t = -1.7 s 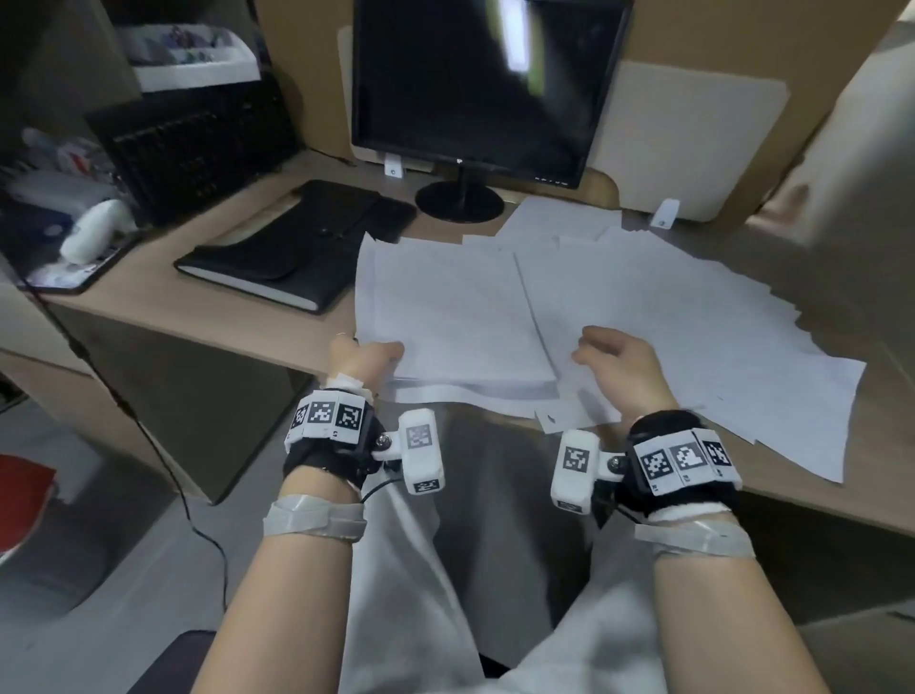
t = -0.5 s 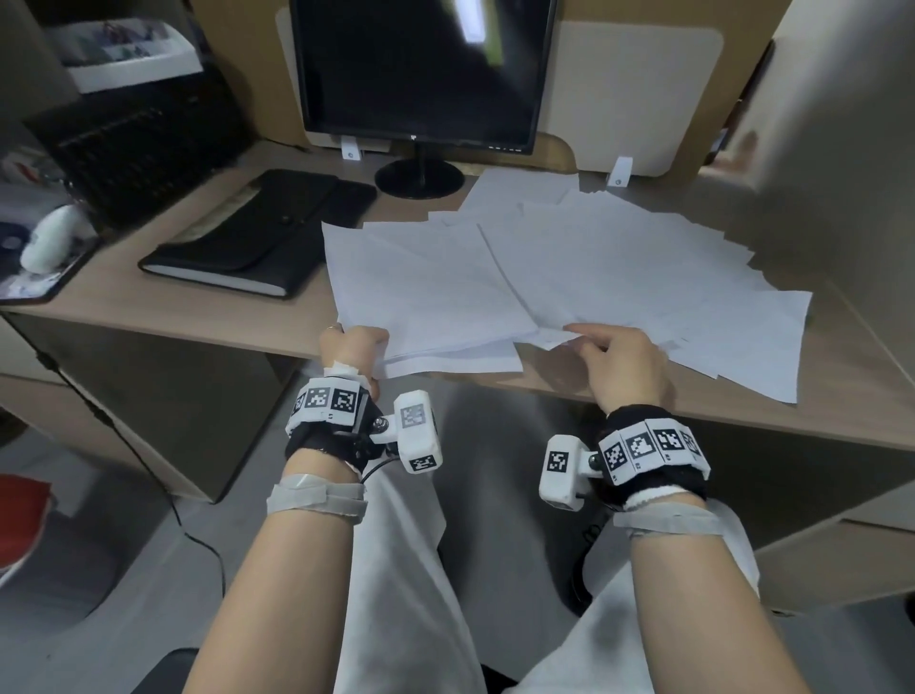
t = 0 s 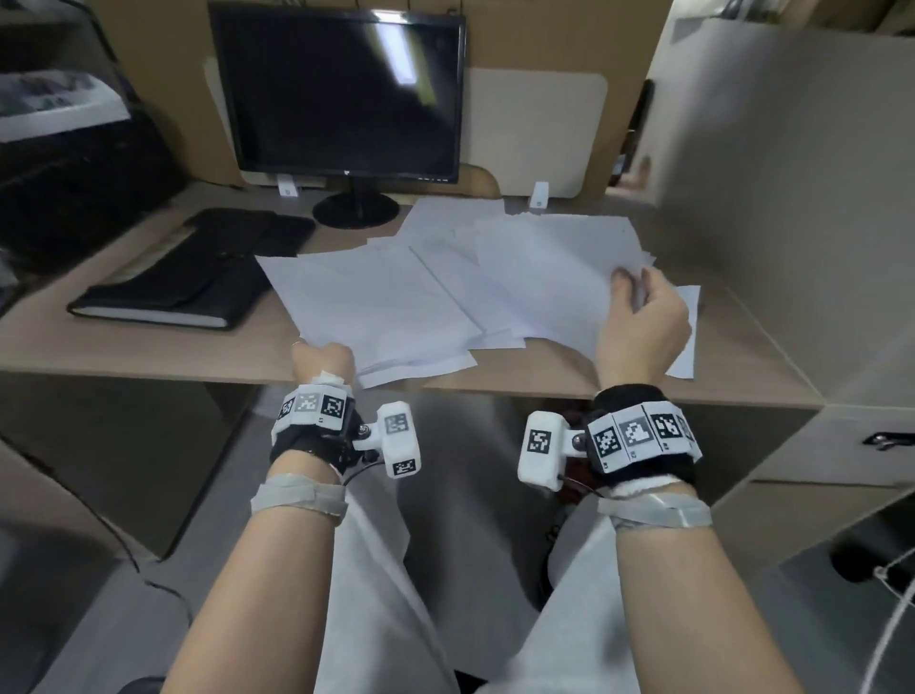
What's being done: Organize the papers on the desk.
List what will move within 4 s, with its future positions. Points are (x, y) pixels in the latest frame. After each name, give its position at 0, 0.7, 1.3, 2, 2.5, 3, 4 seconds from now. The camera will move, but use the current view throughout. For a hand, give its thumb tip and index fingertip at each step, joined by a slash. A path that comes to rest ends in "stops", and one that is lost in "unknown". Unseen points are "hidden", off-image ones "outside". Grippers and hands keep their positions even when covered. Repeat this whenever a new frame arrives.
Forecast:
stack of white paper sheets: (375, 308) (377, 310) (361, 298) (260, 274) (311, 257) (418, 147) (455, 190)
single white paper sheet: (558, 279) (389, 308) hidden hidden hidden hidden hidden
left hand: (341, 352)/(325, 340) (322, 309)/(358, 334) (346, 338)/(329, 345) (248, 335)/(241, 329) (296, 329)/(278, 312) (387, 236)/(366, 215) (416, 168)/(370, 176)
right hand: (628, 270)/(617, 283) (371, 355)/(367, 349) (477, 303)/(483, 316) (427, 279)/(400, 322) (407, 318)/(409, 301) (482, 265)/(486, 228) (505, 150)/(521, 146)

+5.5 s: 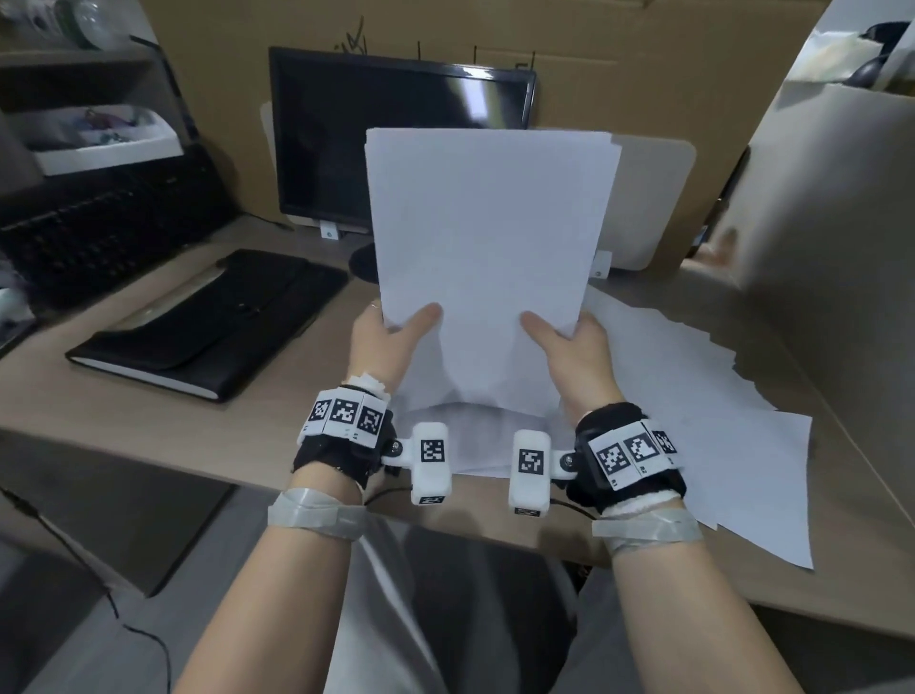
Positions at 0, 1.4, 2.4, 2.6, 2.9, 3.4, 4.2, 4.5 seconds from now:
stack of white paper sheets: (486, 272) (563, 353) (596, 351) (566, 351) (493, 356) (484, 361) (588, 349) (574, 347)
left hand: (436, 309)/(420, 304) (535, 368)/(531, 364) (547, 362)/(548, 361) (520, 357)/(512, 365) (446, 364)/(441, 375) (425, 347)/(442, 363) (531, 395)/(525, 400) (494, 348)/(503, 366)
right hand: (527, 318)/(536, 304) (618, 375)/(625, 392) (653, 375)/(648, 383) (622, 369)/(620, 374) (561, 376)/(551, 374) (538, 390)/(534, 382) (609, 370)/(611, 370) (567, 375)/(575, 383)

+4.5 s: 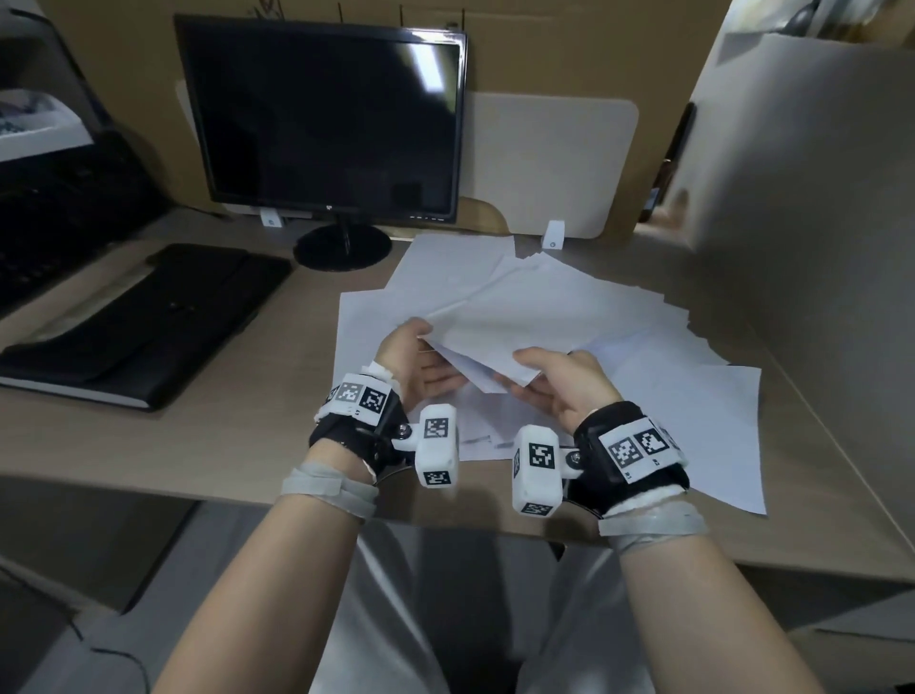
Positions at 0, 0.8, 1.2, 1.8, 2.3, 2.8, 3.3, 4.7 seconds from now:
stack of white paper sheets: (522, 322) (521, 283) (527, 292) (550, 336) (570, 330) (575, 316) (499, 311) (641, 287)
left hand: (440, 329)/(453, 346) (471, 307)/(460, 337) (508, 321)/(505, 334) (473, 337)/(453, 366) (535, 310)/(494, 335) (549, 286)/(505, 324) (479, 345)/(473, 338) (593, 270)/(574, 283)
right hand: (516, 351)/(527, 358) (520, 321)/(526, 340) (550, 326)/(568, 377) (592, 374)/(609, 404) (614, 332)/(649, 358) (620, 327)/(621, 341) (548, 295)/(560, 308) (674, 312)/(700, 324)

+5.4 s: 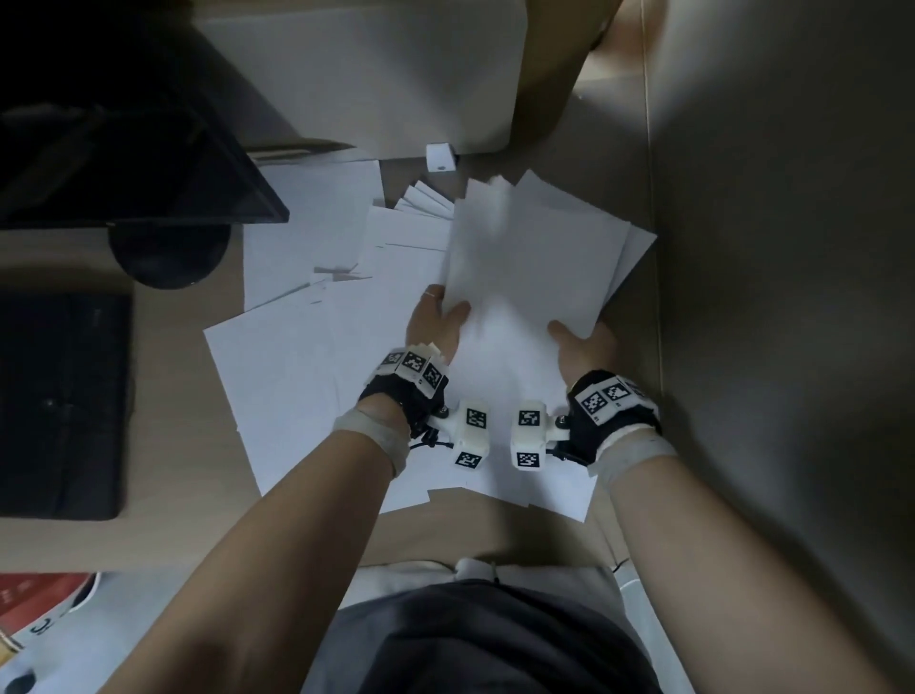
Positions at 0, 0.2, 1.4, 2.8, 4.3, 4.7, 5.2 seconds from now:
stack of white paper sheets: (526, 301) (460, 324) (412, 367) (393, 380) (412, 338) (376, 366) (358, 369)
left hand: (469, 304)/(457, 295) (398, 331)/(389, 325) (364, 378)/(361, 356) (362, 393)/(357, 371) (355, 366)/(338, 350) (331, 388)/(297, 372) (308, 382)/(307, 380)
right hand: (555, 325)/(574, 321) (497, 335)/(511, 329) (442, 381)/(471, 381) (429, 402)/(454, 400) (445, 379)/(492, 365) (395, 404)/(433, 403) (373, 412)/(387, 404)

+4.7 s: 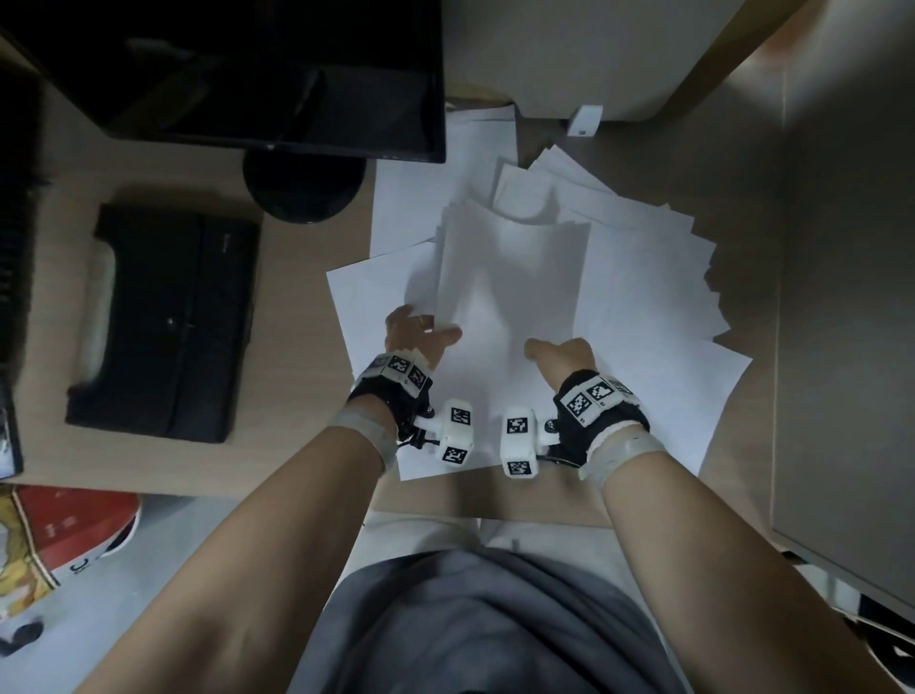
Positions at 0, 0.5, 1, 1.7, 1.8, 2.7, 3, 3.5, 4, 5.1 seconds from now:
stack of white paper sheets: (505, 315) (491, 314) (559, 289) (544, 298) (538, 303) (507, 321) (504, 321) (530, 227) (537, 229) (560, 203)
left hand: (460, 332)/(417, 316) (442, 322)/(426, 325) (504, 295)/(479, 284) (497, 310)/(484, 311) (483, 312)/(469, 312) (461, 312)/(414, 314) (462, 327)/(439, 328) (446, 282)/(437, 270) (457, 264)/(451, 248) (480, 223)/(479, 198)
right hand: (528, 351)/(553, 358) (509, 356)/(518, 352) (578, 323)/(609, 328) (568, 328)/(610, 343) (564, 333)/(608, 346) (531, 334)/(558, 354) (527, 342)/(541, 343) (575, 304)/(580, 276) (584, 270)/(596, 246) (603, 257)/(622, 237)

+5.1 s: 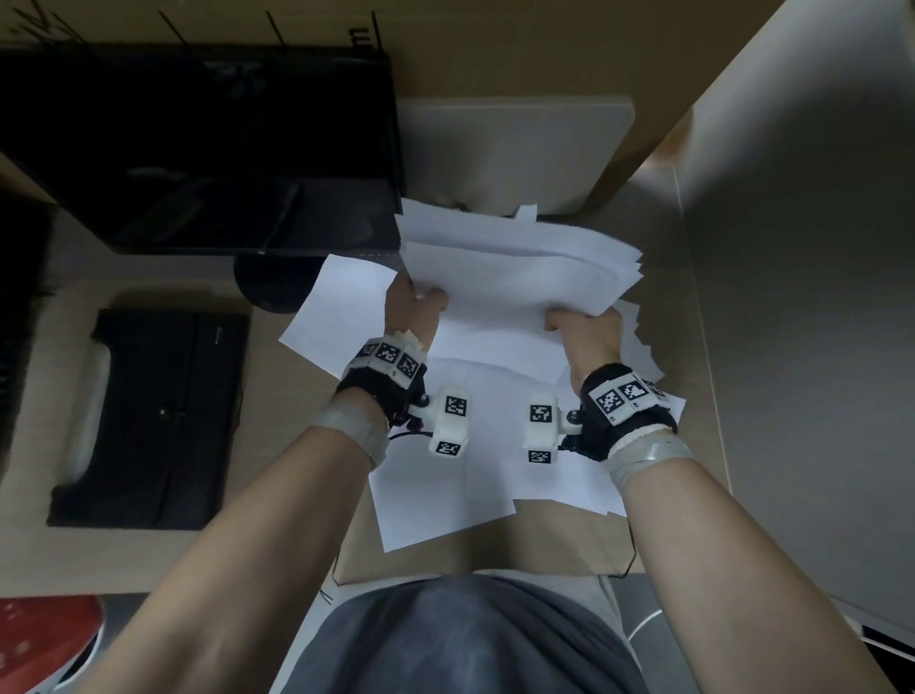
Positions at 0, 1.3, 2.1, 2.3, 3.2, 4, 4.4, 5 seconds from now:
stack of white paper sheets: (508, 286) (521, 316) (520, 309) (515, 309) (505, 308) (374, 353) (370, 347) (442, 389)
left hand: (445, 306)/(442, 286) (475, 254)/(436, 242) (489, 281)/(444, 265) (451, 330)/(438, 293) (464, 319)/(456, 319) (361, 380)/(351, 395) (359, 367)/(339, 376) (406, 394)/(393, 395)
right hand: (548, 325)/(559, 309) (547, 337)/(563, 316) (543, 342)/(561, 322) (548, 338)/(566, 322) (554, 338)/(558, 326) (427, 328)/(429, 320) (414, 321)/(427, 319) (486, 396)/(491, 390)

